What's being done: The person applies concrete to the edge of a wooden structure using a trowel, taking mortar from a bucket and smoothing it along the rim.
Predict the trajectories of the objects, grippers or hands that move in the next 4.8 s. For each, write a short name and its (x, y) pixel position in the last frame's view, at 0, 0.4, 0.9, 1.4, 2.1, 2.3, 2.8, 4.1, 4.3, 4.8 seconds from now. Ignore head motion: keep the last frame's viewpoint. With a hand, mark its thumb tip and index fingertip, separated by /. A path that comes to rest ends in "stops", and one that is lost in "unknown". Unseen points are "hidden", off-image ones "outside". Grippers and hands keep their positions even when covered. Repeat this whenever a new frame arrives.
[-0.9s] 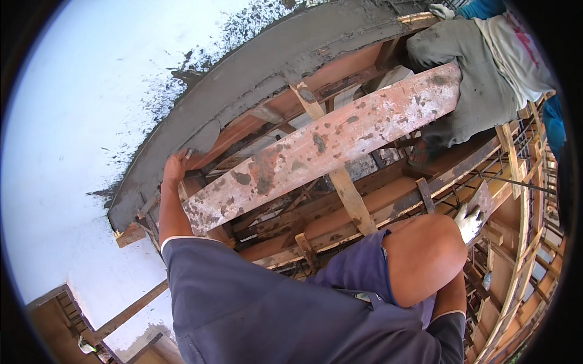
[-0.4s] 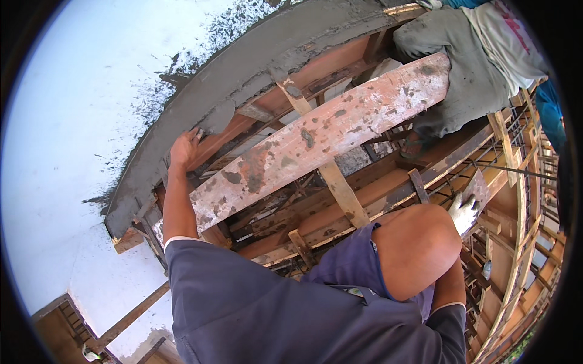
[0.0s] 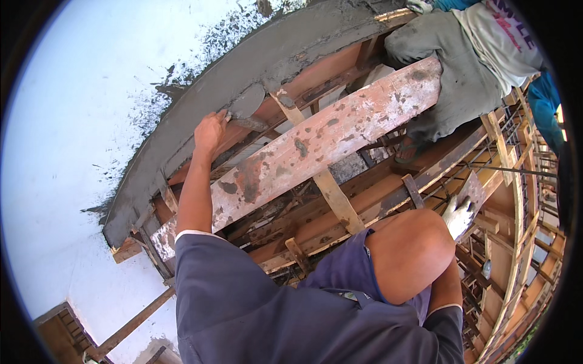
round-bladed metal trowel: (244, 103) (244, 104) (217, 71) (260, 43) (325, 56) (351, 32) (380, 19) (214, 71) (217, 83) (224, 129)
left hand: (224, 120)/(223, 112) (233, 124)/(226, 118) (213, 93)/(208, 96) (256, 59)/(247, 62) (318, 70)/(307, 67) (346, 44)/(336, 42) (384, 33)/(379, 33) (208, 90)/(215, 94) (222, 103)/(220, 102) (242, 152)/(227, 150)

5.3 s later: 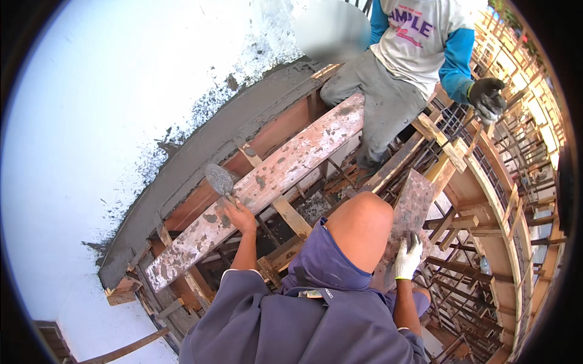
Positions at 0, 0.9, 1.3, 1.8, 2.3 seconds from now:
round-bladed metal trowel: (220, 180) (217, 177) (210, 185) (211, 192) (205, 188)
left hand: (240, 202)/(225, 198) (232, 203)/(229, 201) (234, 196)/(229, 193) (225, 204)/(217, 207) (219, 202)/(216, 206)
right hand: (407, 242)/(415, 233) (385, 254)/(387, 254) (395, 260)/(397, 256) (411, 262)/(409, 258) (414, 266)/(411, 263)

